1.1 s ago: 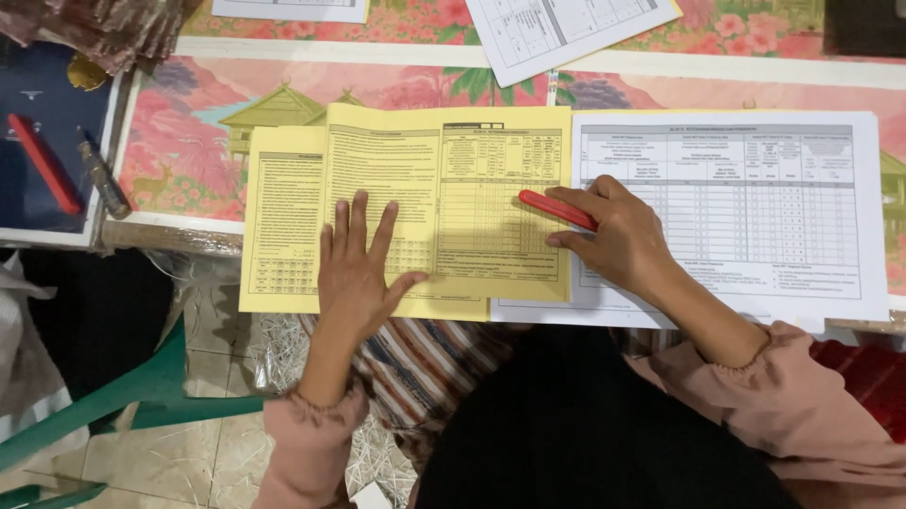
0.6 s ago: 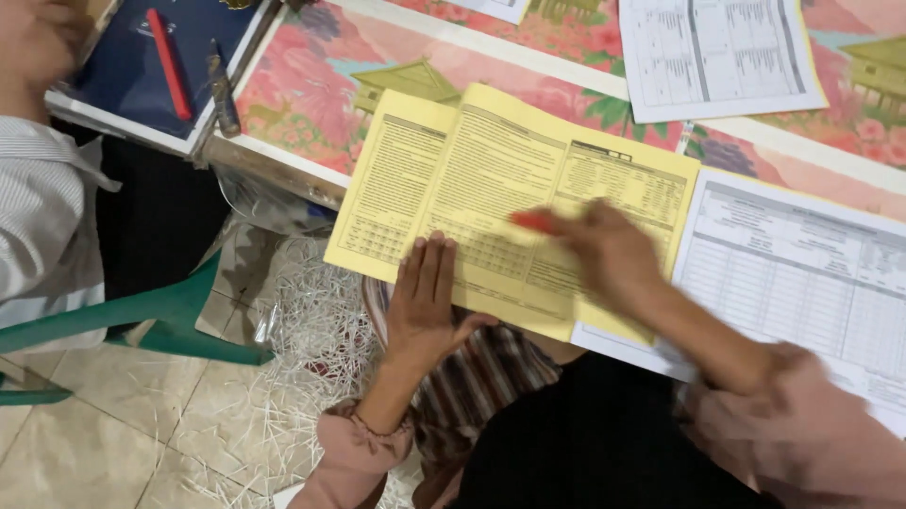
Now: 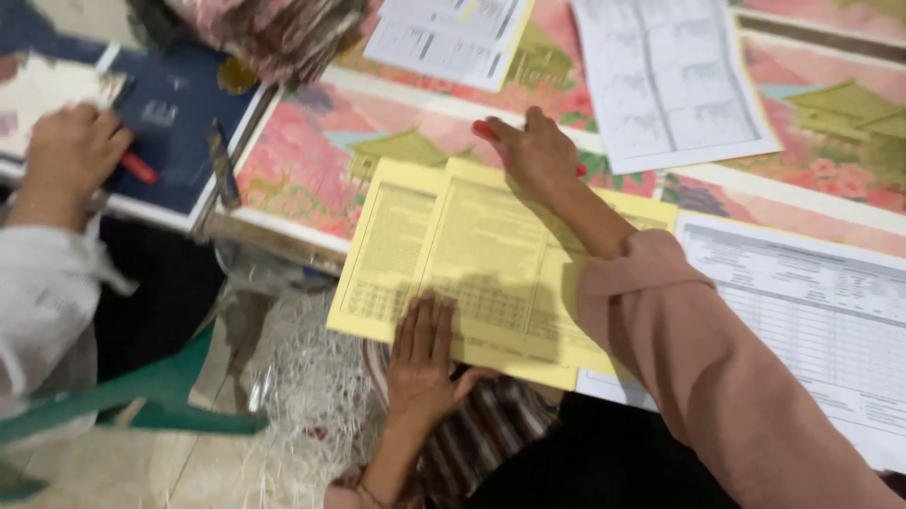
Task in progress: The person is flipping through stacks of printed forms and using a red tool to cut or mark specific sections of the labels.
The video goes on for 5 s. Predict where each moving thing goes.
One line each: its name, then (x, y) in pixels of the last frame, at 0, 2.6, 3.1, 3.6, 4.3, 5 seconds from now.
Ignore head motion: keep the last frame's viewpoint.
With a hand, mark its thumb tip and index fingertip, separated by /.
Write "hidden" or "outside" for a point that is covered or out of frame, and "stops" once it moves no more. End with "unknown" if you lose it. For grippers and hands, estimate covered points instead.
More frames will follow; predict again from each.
red cutter tool: (521, 146) hidden hidden hidden outside outside
yellow and white form booklet: (672, 290) (576, 369) stops
yellow and white form booklet: (670, 71) outside (891, 423) (707, 297) (632, 278) (640, 276)
left hand: (498, 371)/(448, 305) (854, 235)/(833, 250) (826, 269)/(820, 257) (276, 247)/(281, 269) (719, 351)/(716, 285) (473, 261)/(379, 229)

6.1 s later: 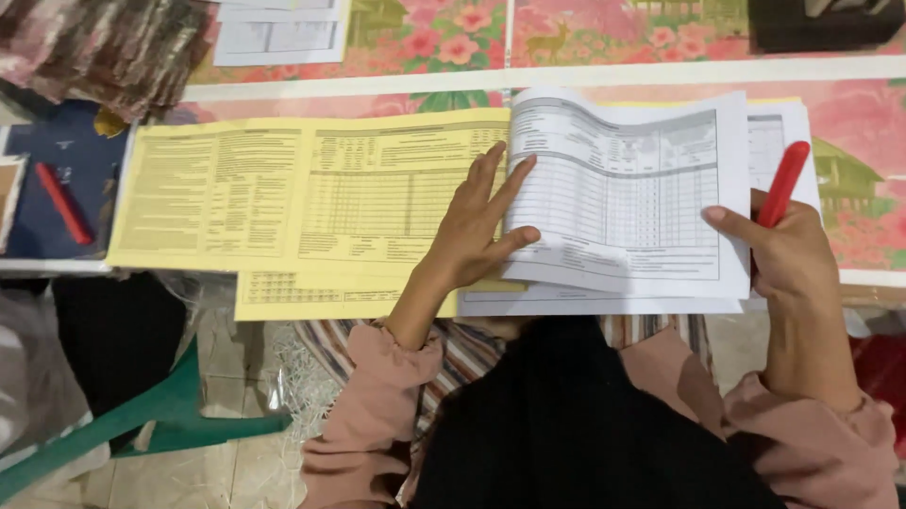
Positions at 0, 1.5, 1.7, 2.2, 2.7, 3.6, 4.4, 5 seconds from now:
red cutter tool: (780, 191) (809, 192) (801, 175) (550, 130) (569, 158) (520, 201) (534, 199) (534, 203)
yellow and white form booklet: (495, 198) (497, 207) (502, 203) (499, 201) (512, 224) (534, 221) stops
left hand: (536, 232)/(528, 160) (577, 299)/(540, 222) (585, 331)/(536, 264) (550, 319)/(522, 260) (186, 285)/(185, 304) (433, 293)/(458, 268) (447, 319)/(461, 268) (405, 259)/(383, 207)
right hand: (716, 203)/(723, 213) (792, 215)/(808, 229) (764, 193)/(783, 176) (531, 126)/(505, 115) (551, 155)/(530, 143) (504, 218)/(520, 178) (492, 218)/(508, 178) (485, 239)/(507, 180)

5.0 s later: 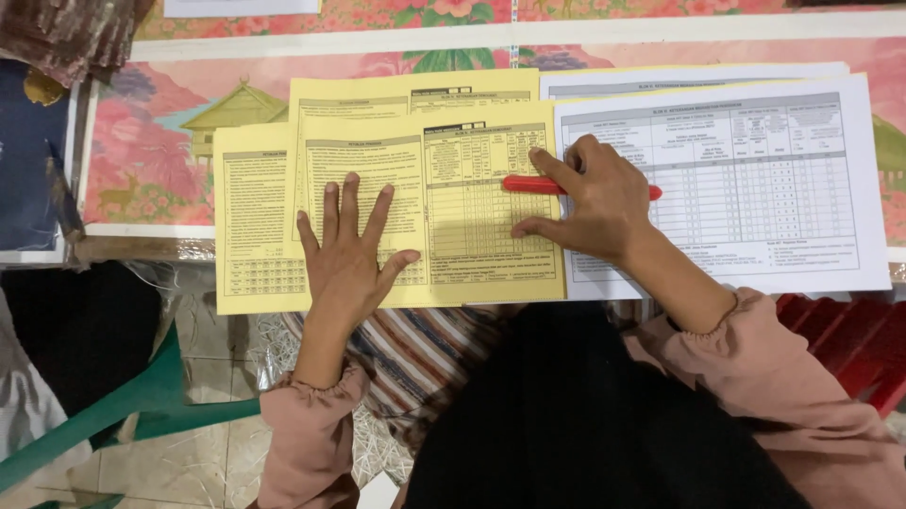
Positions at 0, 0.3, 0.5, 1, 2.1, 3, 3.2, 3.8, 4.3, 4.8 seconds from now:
red cutter tool: (572, 187) (572, 188) (571, 188) (572, 187) (343, 156) outside outside outside (640, 117) outside
yellow and white form booklet: (561, 201) (560, 201) (560, 201) (559, 200) (544, 192) (597, 102) stops
yellow and white form booklet: outside outside outside outside outside outside outside outside (454, 127) (571, 119)
left hand: (419, 251)/(388, 188) (418, 252)/(387, 187) (416, 258)/(381, 193) (413, 263)/(374, 199) (410, 313)/(368, 263) (364, 275)/(360, 231) (383, 273)/(362, 228) (392, 301)/(355, 238) (393, 221)/(352, 174) (608, 268)/(622, 221)
right hand: (513, 229)/(538, 157) (514, 230)/(537, 158) (513, 229)/(537, 158) (513, 226)/(536, 157) (317, 168)/(294, 163) outside outside outside (798, 253)/(753, 214) outside/(879, 301)

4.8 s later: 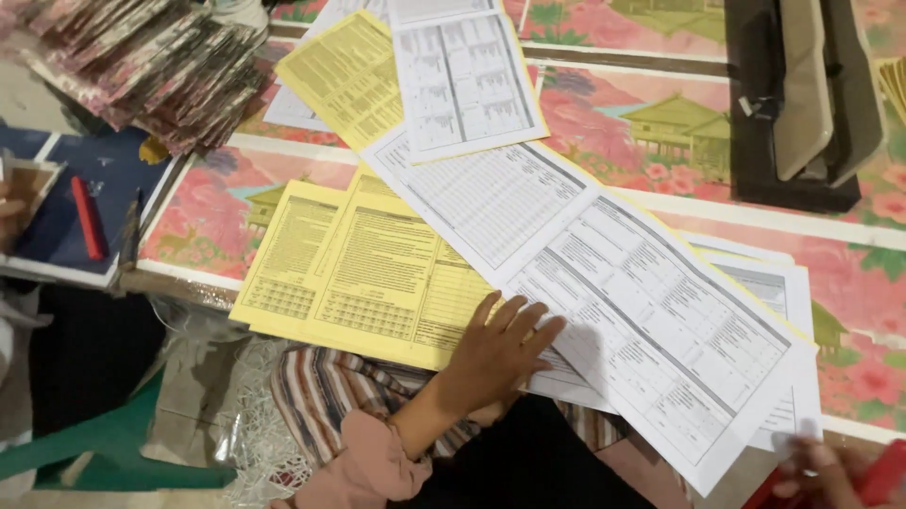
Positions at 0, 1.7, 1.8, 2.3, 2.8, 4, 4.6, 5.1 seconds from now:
red cutter tool: (885, 474) hidden hidden hidden hidden (811, 343) (787, 326) (546, 287)
yellow and white form booklet: (531, 240) (516, 333) (506, 327) (517, 316) (497, 299) (539, 305) (512, 306) (496, 295)
left hand: (550, 361)/(559, 320) (522, 392)/(556, 369) (511, 379)/(549, 360) (379, 329)/(306, 289) (419, 299)/(408, 272) (553, 331)/(542, 272) (548, 407)/(540, 356) (543, 399)/(550, 386)
right hand: (824, 446)/(795, 440) outside/(903, 498) outside/(874, 500) (813, 457)/(794, 487) (786, 407)/(756, 408) (764, 354)/(806, 382) (750, 333)/(785, 344) (526, 281)/(494, 279)

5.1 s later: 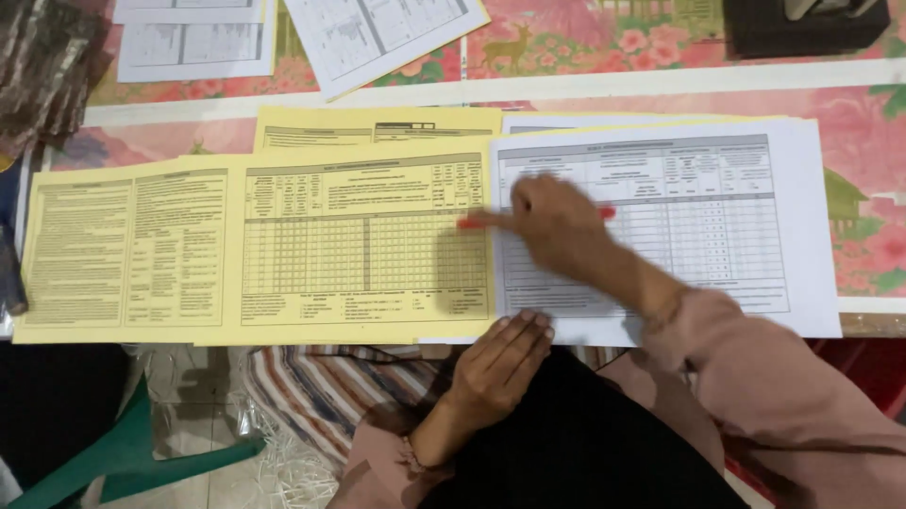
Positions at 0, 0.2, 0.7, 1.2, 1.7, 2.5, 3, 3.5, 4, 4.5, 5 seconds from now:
red cutter tool: (535, 218) (528, 154) (559, 175) (537, 191) (508, 218) (511, 225) (512, 225) (517, 221) (448, 171) (296, 188) (333, 231)
yellow and white form booklet: (474, 240) (474, 243) (484, 240) (514, 233) (518, 229) (521, 235) (522, 237) (524, 236) (522, 234) (475, 228) (474, 229)
left hand: (545, 349)/(551, 334) (471, 344)/(442, 307) (116, 299)/(63, 304) (366, 311)/(375, 298) (370, 298)/(329, 238) (368, 279)/(332, 210) (362, 332)/(331, 265) (356, 343)/(325, 281) (375, 347)/(330, 287) (322, 329)/(313, 289) (312, 337)/(322, 300)
right hand: (510, 215)/(473, 218) (506, 144)/(466, 141) (537, 176)/(526, 154) (511, 217)/(507, 210) (492, 249)/(500, 192) (497, 258)/(503, 198) (498, 253)/(506, 202) (497, 256)/(504, 200) (462, 192)/(439, 166) (251, 196)/(294, 206) (299, 230)/(311, 252)

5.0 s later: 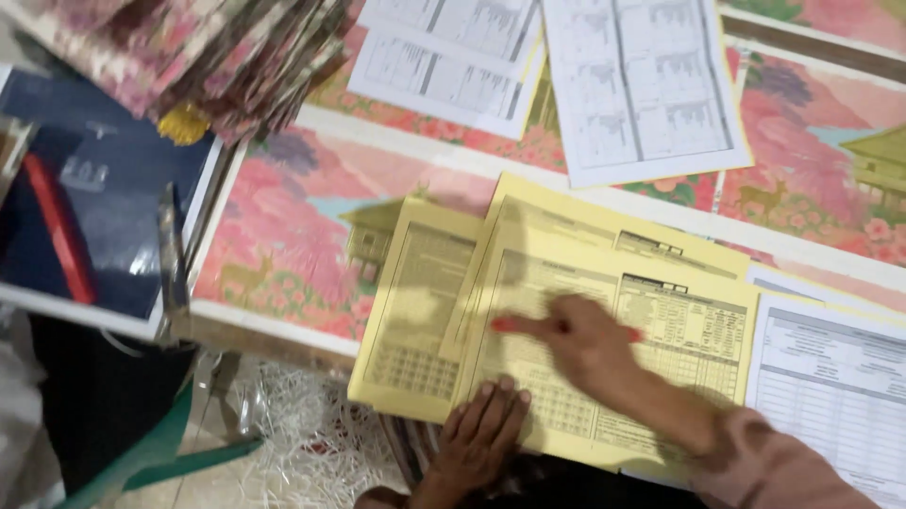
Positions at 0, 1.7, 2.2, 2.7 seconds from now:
red cutter tool: (563, 329) hidden hidden (826, 235)
left hand: (514, 437)/(525, 395) (549, 458)/(531, 391) (412, 338)/(408, 307) (323, 297)/(286, 264)

